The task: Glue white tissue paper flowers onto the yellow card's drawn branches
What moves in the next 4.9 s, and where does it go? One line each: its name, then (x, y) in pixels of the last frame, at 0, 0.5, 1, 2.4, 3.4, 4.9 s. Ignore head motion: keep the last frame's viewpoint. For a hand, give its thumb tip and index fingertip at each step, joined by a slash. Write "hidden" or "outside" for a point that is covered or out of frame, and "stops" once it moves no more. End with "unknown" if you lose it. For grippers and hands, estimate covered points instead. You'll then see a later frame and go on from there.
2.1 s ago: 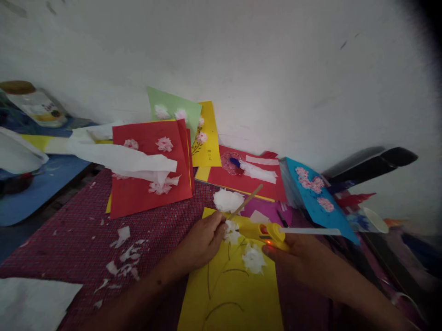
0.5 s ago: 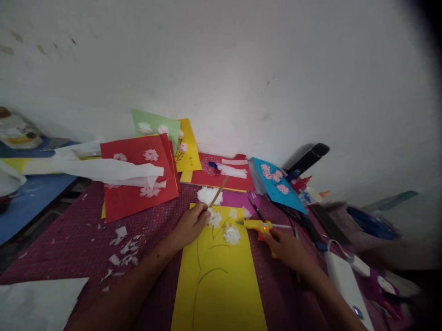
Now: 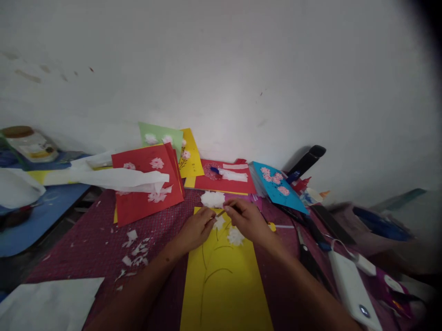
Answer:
thin wooden pencil-like stick: (222, 212) (224, 210) (223, 211) (221, 214) (219, 215) (258, 260)
left hand: (214, 219)/(215, 222) (211, 218)/(216, 218) (211, 220)/(213, 224) (211, 223)/(212, 225) (210, 223)/(213, 223) (201, 205)/(202, 211)
right hand: (227, 208)/(224, 207) (228, 205)/(229, 211) (227, 205)/(228, 211) (224, 209)/(224, 212) (221, 212)/(219, 214) (262, 282)/(255, 273)

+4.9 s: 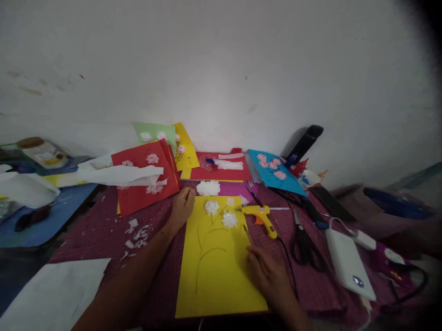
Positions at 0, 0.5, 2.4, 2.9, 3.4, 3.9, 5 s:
thin wooden pencil-like stick: (249, 239) (254, 248) (255, 250) (254, 250) (253, 246) (245, 237) (271, 209)
small white tissue paper piece: (230, 201) (230, 201) (233, 203) (224, 195) (202, 213) (205, 224) (209, 231)
left hand: (193, 194)/(195, 199) (197, 196)/(199, 193) (228, 204)/(226, 205) (219, 196)/(219, 197) (201, 211)/(197, 212) (208, 222)/(206, 216) (210, 231)/(211, 226)
right hand: (252, 258)/(246, 251) (252, 262)/(247, 251) (251, 258)/(246, 250) (253, 258)/(248, 250) (254, 262)/(249, 252) (243, 252)/(240, 225) (264, 222)/(266, 216)

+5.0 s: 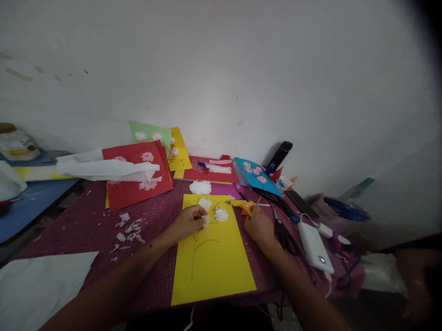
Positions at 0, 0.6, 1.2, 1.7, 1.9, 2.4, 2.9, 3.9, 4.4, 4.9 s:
thin wooden pencil-like stick: (257, 205) (260, 207) (239, 189) (234, 186) (234, 187) (237, 187) (220, 173) (246, 233) (246, 226) (238, 228)
small white tissue paper piece: (205, 221) (206, 221) (205, 220) (205, 220) (205, 220) (205, 220) (205, 219) (206, 219) (196, 218) (209, 223)
small white tissue paper piece: (232, 198) (232, 198) (232, 198) (232, 198) (233, 198) (233, 198) (214, 183) hidden hidden hidden
left hand: (205, 222)/(206, 218) (205, 222)/(206, 219) (205, 222)/(206, 218) (205, 221)/(206, 218) (205, 221)/(206, 218) (205, 221)/(205, 218) (204, 221)/(206, 218) (208, 220)/(206, 219) (201, 217)/(196, 217) (212, 222)/(209, 221)
right hand: (251, 216)/(252, 211) (252, 219)/(254, 212) (239, 198)/(238, 192) (231, 198)/(233, 192) (232, 198)/(232, 193) (235, 196)/(236, 192) (218, 182)/(218, 179) (247, 241)/(244, 240) (255, 234)/(248, 227) (242, 240)/(238, 231)

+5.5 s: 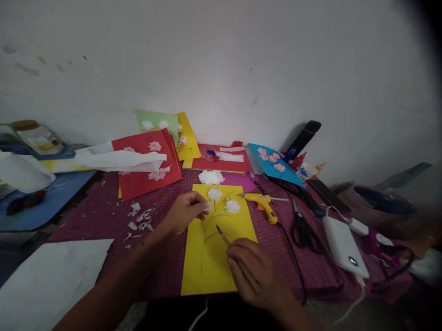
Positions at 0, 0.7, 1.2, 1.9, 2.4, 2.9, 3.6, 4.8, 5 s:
yellow hot glue gun: (262, 200) (262, 200) (262, 200) (262, 200) (262, 202) (288, 204) (249, 226) stops
thin wooden pencil-like stick: (227, 242) (224, 233) (227, 235) (263, 232) (258, 262) stops
small white tissue paper piece: (207, 208) (211, 215) (207, 213) (210, 215) stops
left hand: (210, 205)/(206, 206) (213, 214)/(213, 215) (209, 209)/(209, 210) (209, 214)/(211, 214) stops
right hand: (238, 259)/(230, 253) (230, 249)/(221, 238) (234, 252)/(226, 238) (270, 251)/(257, 238) (267, 211)/(270, 212) (278, 218)/(277, 219) (251, 238)/(258, 247) stops

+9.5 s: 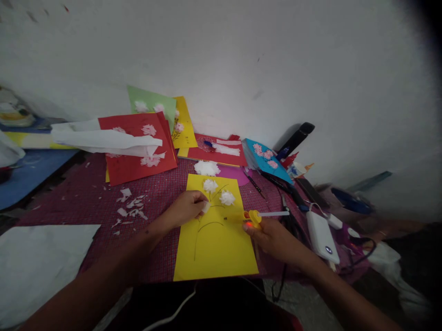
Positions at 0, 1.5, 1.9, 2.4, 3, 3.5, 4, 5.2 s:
yellow hot glue gun: (251, 218) (250, 213) (248, 215) (250, 214) (251, 213) (255, 206) (259, 207) (257, 194)
right hand: (245, 227)/(256, 240) (245, 220)/(256, 234) (243, 223)/(255, 236) (244, 222)/(255, 236) (246, 222)/(257, 235) (250, 214)/(265, 230) (253, 216)/(267, 233) (258, 194)/(255, 199)

